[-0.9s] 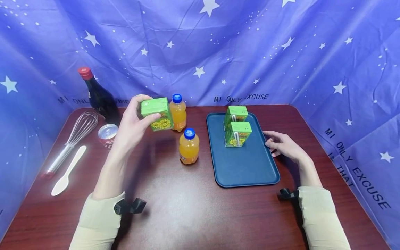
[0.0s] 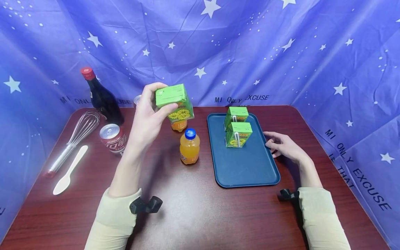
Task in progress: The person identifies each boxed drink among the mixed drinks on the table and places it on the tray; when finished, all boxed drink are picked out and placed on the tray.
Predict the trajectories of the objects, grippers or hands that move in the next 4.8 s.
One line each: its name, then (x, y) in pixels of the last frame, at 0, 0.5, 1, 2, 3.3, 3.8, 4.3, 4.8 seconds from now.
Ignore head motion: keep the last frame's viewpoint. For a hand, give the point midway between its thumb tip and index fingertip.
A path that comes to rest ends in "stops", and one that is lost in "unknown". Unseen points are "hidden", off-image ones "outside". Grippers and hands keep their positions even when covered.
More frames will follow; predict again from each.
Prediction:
green drink carton: (174, 103) (192, 103) (208, 109) (233, 129) (245, 143) (244, 149) stops
left hand: (174, 95) (191, 95) (208, 103) (236, 122) (249, 138) (249, 143) stops

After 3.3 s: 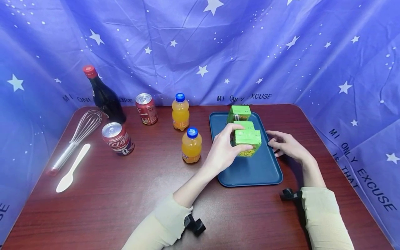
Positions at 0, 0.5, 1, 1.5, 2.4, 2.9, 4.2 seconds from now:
green drink carton: (248, 142) (246, 148) stops
left hand: (252, 137) (252, 142) (252, 144) (251, 145) (251, 145) (251, 145) (247, 146)

